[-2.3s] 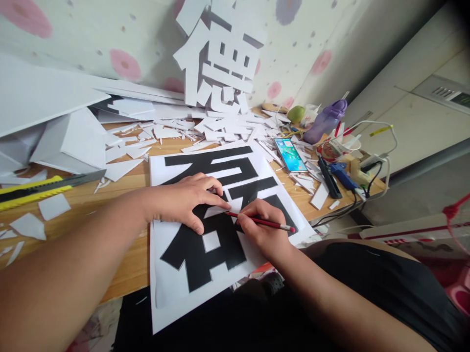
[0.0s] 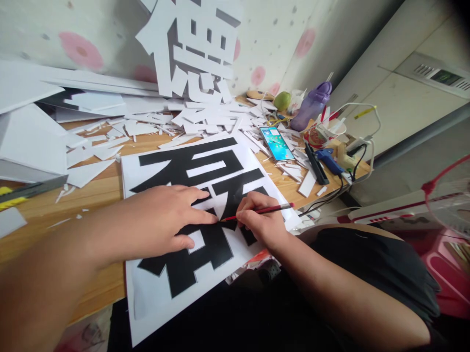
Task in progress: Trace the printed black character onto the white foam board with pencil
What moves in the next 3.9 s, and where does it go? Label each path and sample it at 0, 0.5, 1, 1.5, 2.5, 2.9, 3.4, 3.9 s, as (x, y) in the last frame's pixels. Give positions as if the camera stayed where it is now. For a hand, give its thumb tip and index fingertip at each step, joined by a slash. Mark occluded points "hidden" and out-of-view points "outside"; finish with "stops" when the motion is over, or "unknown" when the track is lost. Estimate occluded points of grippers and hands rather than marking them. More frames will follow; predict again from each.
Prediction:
red pencil: (257, 212) (258, 209) (260, 206) (260, 201) (260, 195) (261, 196) (261, 203) (253, 199)
left hand: (192, 242)/(215, 223) (179, 245)/(210, 232) (177, 246)/(211, 232) stops
right hand: (239, 213)/(244, 222) (241, 210)/(245, 219) (243, 205)/(249, 214) (245, 200)/(248, 208) (243, 192)/(251, 198) (244, 193)/(251, 201) (243, 202)/(251, 211) (235, 196)/(242, 203)

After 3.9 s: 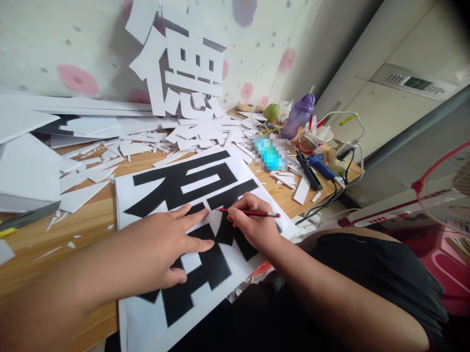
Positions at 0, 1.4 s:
red pencil: (248, 212) (257, 202)
left hand: (172, 269)/(211, 248) (195, 265)/(209, 250)
right hand: (230, 210)/(237, 217) (242, 198)/(245, 203)

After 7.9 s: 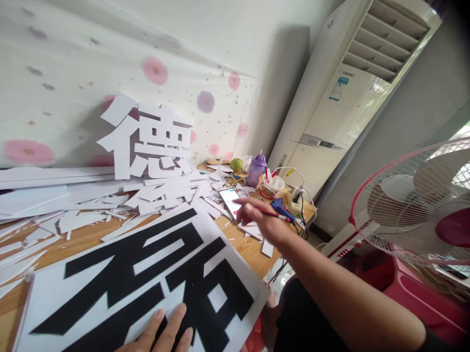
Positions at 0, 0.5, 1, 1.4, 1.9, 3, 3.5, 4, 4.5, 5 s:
red pencil: (261, 210) (210, 268) (204, 269) (213, 269) (202, 271) (207, 274) (201, 283) (204, 280) stops
right hand: (242, 206)/(232, 209) (181, 277)/(195, 271) (172, 276)/(185, 278) (189, 271)/(200, 277) (176, 274)/(188, 280) (182, 278)/(194, 284) (174, 282)/(184, 291) (180, 276)/(189, 286) stops

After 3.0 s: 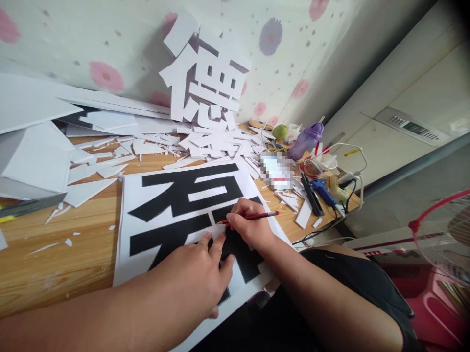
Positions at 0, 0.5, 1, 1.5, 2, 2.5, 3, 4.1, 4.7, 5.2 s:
red pencil: (249, 218) (242, 223) (244, 222) (249, 221) (247, 222) (257, 219) (268, 214) (280, 204) (284, 203) (284, 205)
left hand: (208, 312)/(230, 258) (212, 316)/(229, 259) (213, 314)/(229, 257) (213, 313)/(226, 251) (210, 320)/(226, 248) (209, 322)/(224, 248) (208, 316)/(223, 247) (200, 306)/(222, 247) stops
right hand: (227, 214)/(237, 222) (220, 215)/(227, 224) (225, 212)/(231, 222) (227, 211)/(232, 220) (228, 212)/(234, 222) (238, 208)/(245, 218) (251, 203)/(256, 213) (266, 197)/(272, 206) (269, 195)/(273, 202) (269, 200)/(274, 205)

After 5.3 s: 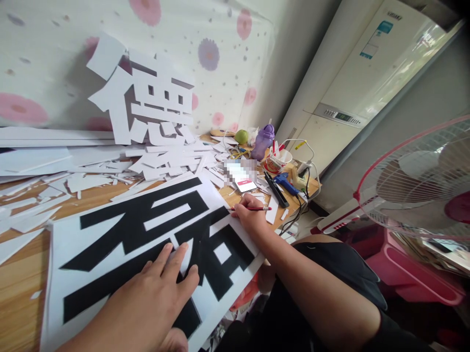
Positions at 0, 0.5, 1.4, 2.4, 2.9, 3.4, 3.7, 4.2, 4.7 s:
red pencil: (250, 208) (255, 209) (239, 230) (250, 222) (239, 228) (240, 229) (246, 231) (242, 239) (255, 229)
right hand: (237, 208)/(242, 211) (241, 210)/(246, 212) (221, 224)/(228, 232) (229, 217)/(236, 225) (219, 225)/(228, 233) (222, 228)/(231, 234) (226, 228)/(234, 235) (221, 234)/(229, 243) (236, 224)/(242, 233)

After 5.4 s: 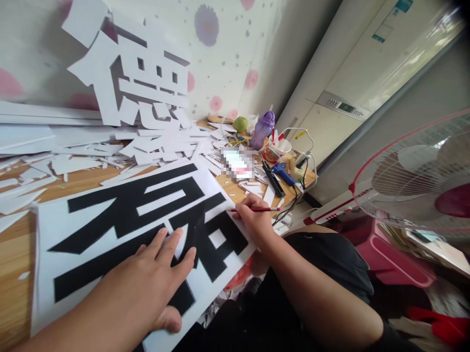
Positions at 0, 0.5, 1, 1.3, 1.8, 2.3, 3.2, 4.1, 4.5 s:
red pencil: (253, 209) (258, 218) (269, 231) (278, 239) (285, 243) (281, 255) (277, 252) (281, 260) (283, 256)
left hand: (165, 318)/(189, 254) (164, 314)/(189, 252) (164, 310)/(187, 254) (168, 303)/(189, 254) (165, 303)/(187, 254) (164, 302)/(185, 253) (169, 301)/(189, 252) (166, 306)/(187, 254) (161, 301)/(185, 253)
right hand: (238, 207)/(244, 214) (243, 215)/(249, 222) (252, 225)/(260, 235) (257, 232)/(269, 243) (260, 236)/(275, 248) (257, 243)/(268, 258) (252, 246)/(267, 259) (256, 249)/(265, 264) (258, 246)/(269, 261)

